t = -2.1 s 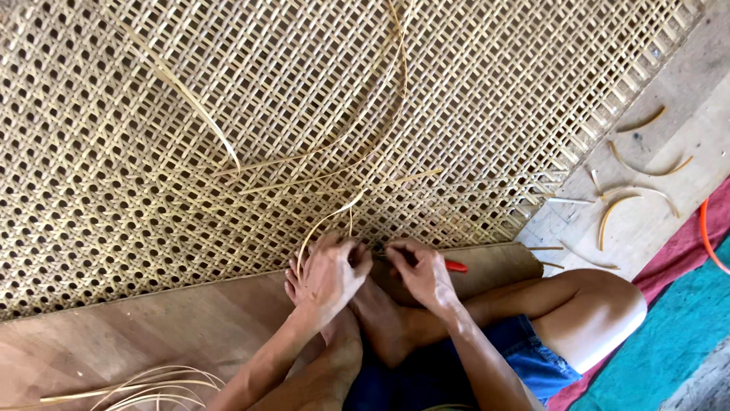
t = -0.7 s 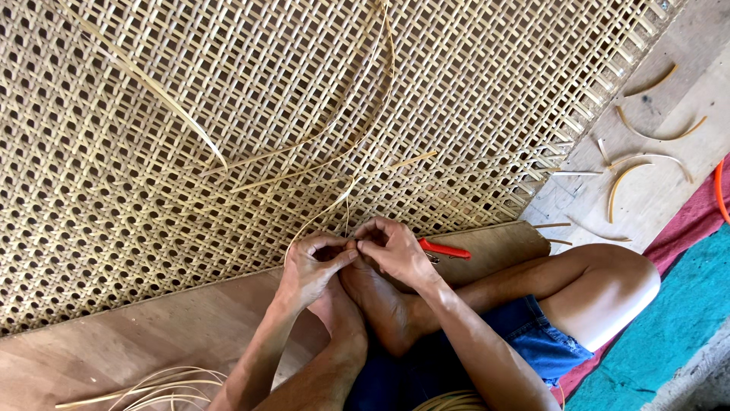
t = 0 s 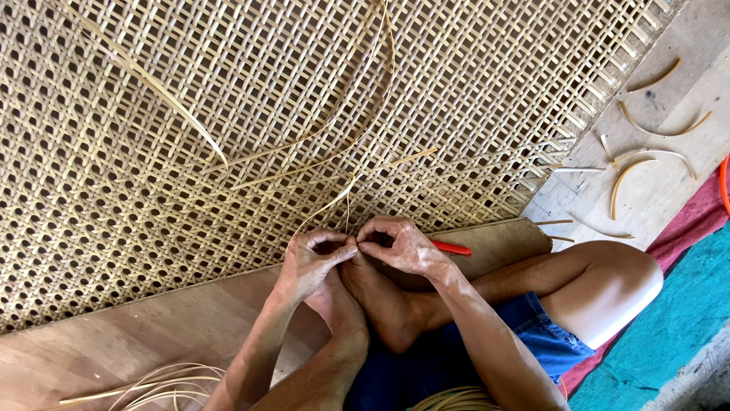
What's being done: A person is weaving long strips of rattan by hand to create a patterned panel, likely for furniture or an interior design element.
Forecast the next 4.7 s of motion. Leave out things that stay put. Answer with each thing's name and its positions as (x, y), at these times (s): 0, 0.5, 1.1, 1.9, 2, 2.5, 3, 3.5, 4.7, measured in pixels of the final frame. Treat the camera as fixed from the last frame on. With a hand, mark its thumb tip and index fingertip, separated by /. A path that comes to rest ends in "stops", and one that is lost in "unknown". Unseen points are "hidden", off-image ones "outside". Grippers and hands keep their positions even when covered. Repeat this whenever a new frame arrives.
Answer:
thin rattan weaving strip: (331, 205) (333, 205) (331, 202) (374, 171) (381, 170) (455, 159) (557, 189) (386, 219) (354, 207)
left hand: (359, 249)/(354, 242) (358, 254)/(353, 245) (350, 256)/(346, 246) (376, 201)/(380, 185) (382, 192)/(389, 175) (341, 178)/(341, 174) (449, 191)/(442, 192) (416, 195)/(398, 203) (414, 197)/(416, 188)
right hand: (358, 245)/(357, 240) (355, 252)/(353, 244) (349, 258)/(347, 248) (412, 172)/(418, 162) (417, 158)/(422, 154) (628, 145)/(634, 160) outside (420, 160)/(423, 153) (413, 170)/(418, 161)

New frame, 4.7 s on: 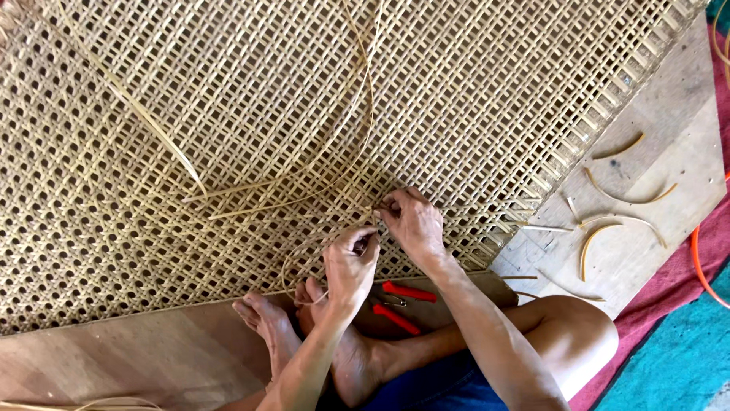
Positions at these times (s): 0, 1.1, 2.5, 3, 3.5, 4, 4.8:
thin rattan weaving strip: (319, 242) (328, 229) (347, 209) (383, 211) (367, 210) (409, 201) (510, 215)
left hand: (374, 238)/(377, 229) (370, 234)/(374, 227) (387, 223)/(391, 221) (371, 236)/(379, 220) (348, 233)/(355, 229) (366, 205)/(369, 199) (398, 211)/(406, 203)
right hand: (382, 212)/(387, 204) (384, 213)/(388, 206) (402, 206)/(405, 202) (429, 188)/(432, 186) (424, 192)/(426, 188) (491, 183)/(491, 180) (702, 235)/(696, 244)

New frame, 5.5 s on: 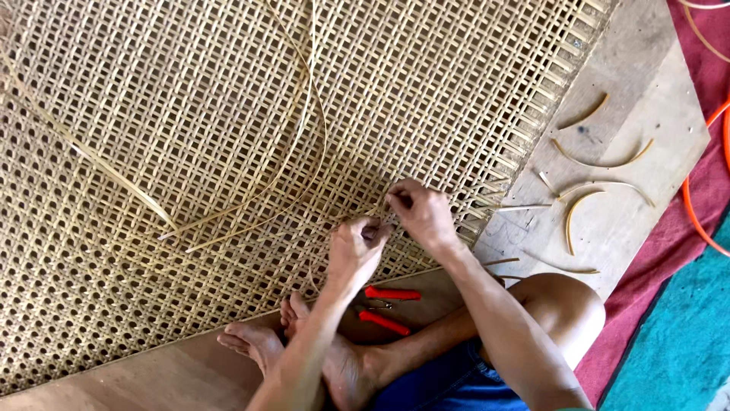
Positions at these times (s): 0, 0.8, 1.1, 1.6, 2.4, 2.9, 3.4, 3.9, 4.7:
thin rattan weaving strip: (354, 219) (375, 210) (431, 195) (379, 212) (408, 199) (426, 188) (572, 191) (413, 203) (412, 204)
left hand: (384, 228)/(380, 233) (388, 221)/(393, 211) (424, 205)/(423, 193) (394, 233)/(400, 225) (383, 231)/(390, 218) (382, 212)/(379, 208) (467, 212)/(457, 202) (426, 221)/(422, 223) (418, 224)/(418, 217)
right hand: (386, 201)/(391, 195) (403, 194)/(407, 189) (452, 177)/(458, 176) (411, 201)/(412, 197) (441, 174)/(447, 171) (507, 160)/(510, 157) (706, 186)/(719, 193) (439, 185)/(440, 182) (433, 192)/(434, 188)

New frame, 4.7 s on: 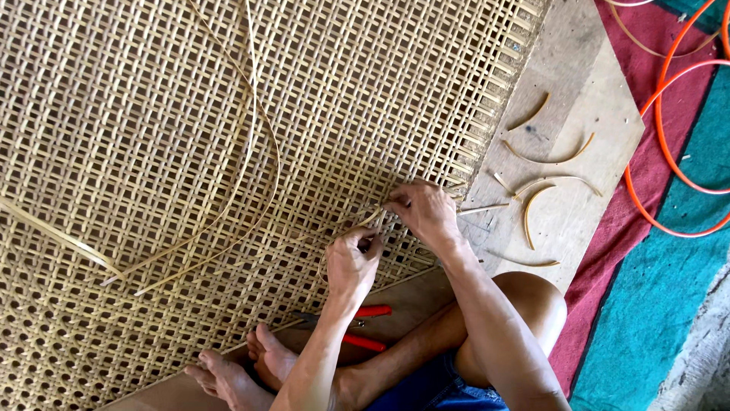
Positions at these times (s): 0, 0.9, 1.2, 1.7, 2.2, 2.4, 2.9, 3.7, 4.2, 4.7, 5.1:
thin rattan weaving strip: (371, 218) (429, 178) (408, 203) (399, 204) (412, 190) (401, 202) (500, 178) (412, 211) (416, 209) (447, 180) (539, 168)
left hand: (378, 240)/(377, 232) (421, 203)/(421, 176) (405, 215)/(408, 207) (396, 219)/(401, 212) (390, 217)/(391, 211) (383, 239)/(382, 240) (398, 200)/(396, 193) (408, 233)/(405, 237) (413, 222)/(415, 223) (423, 194)/(428, 185) (450, 188)/(454, 165)
right hand: (392, 203)/(393, 198) (456, 161)/(461, 160) (422, 182)/(422, 178) (414, 195)/(413, 190) (453, 166)/(457, 162) (443, 166)/(444, 164) (629, 155)/(632, 161) (434, 185)/(434, 181) (433, 190)/(433, 180) (476, 152)/(485, 150) (648, 153)/(654, 162)

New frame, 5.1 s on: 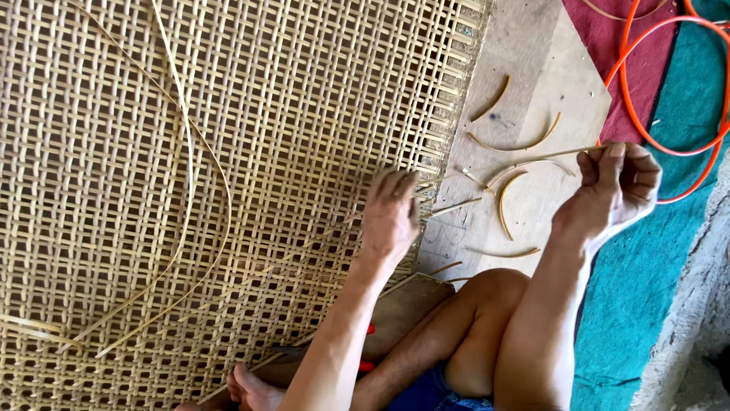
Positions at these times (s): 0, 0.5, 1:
thin rattan weaving strip: (508, 168) (407, 203) (413, 211)
left hand: (419, 196)/(420, 172) (405, 225)/(402, 228) (420, 230)/(423, 237)
right hand: (618, 143)/(626, 153) (424, 180)/(422, 177) (424, 189)/(426, 182)

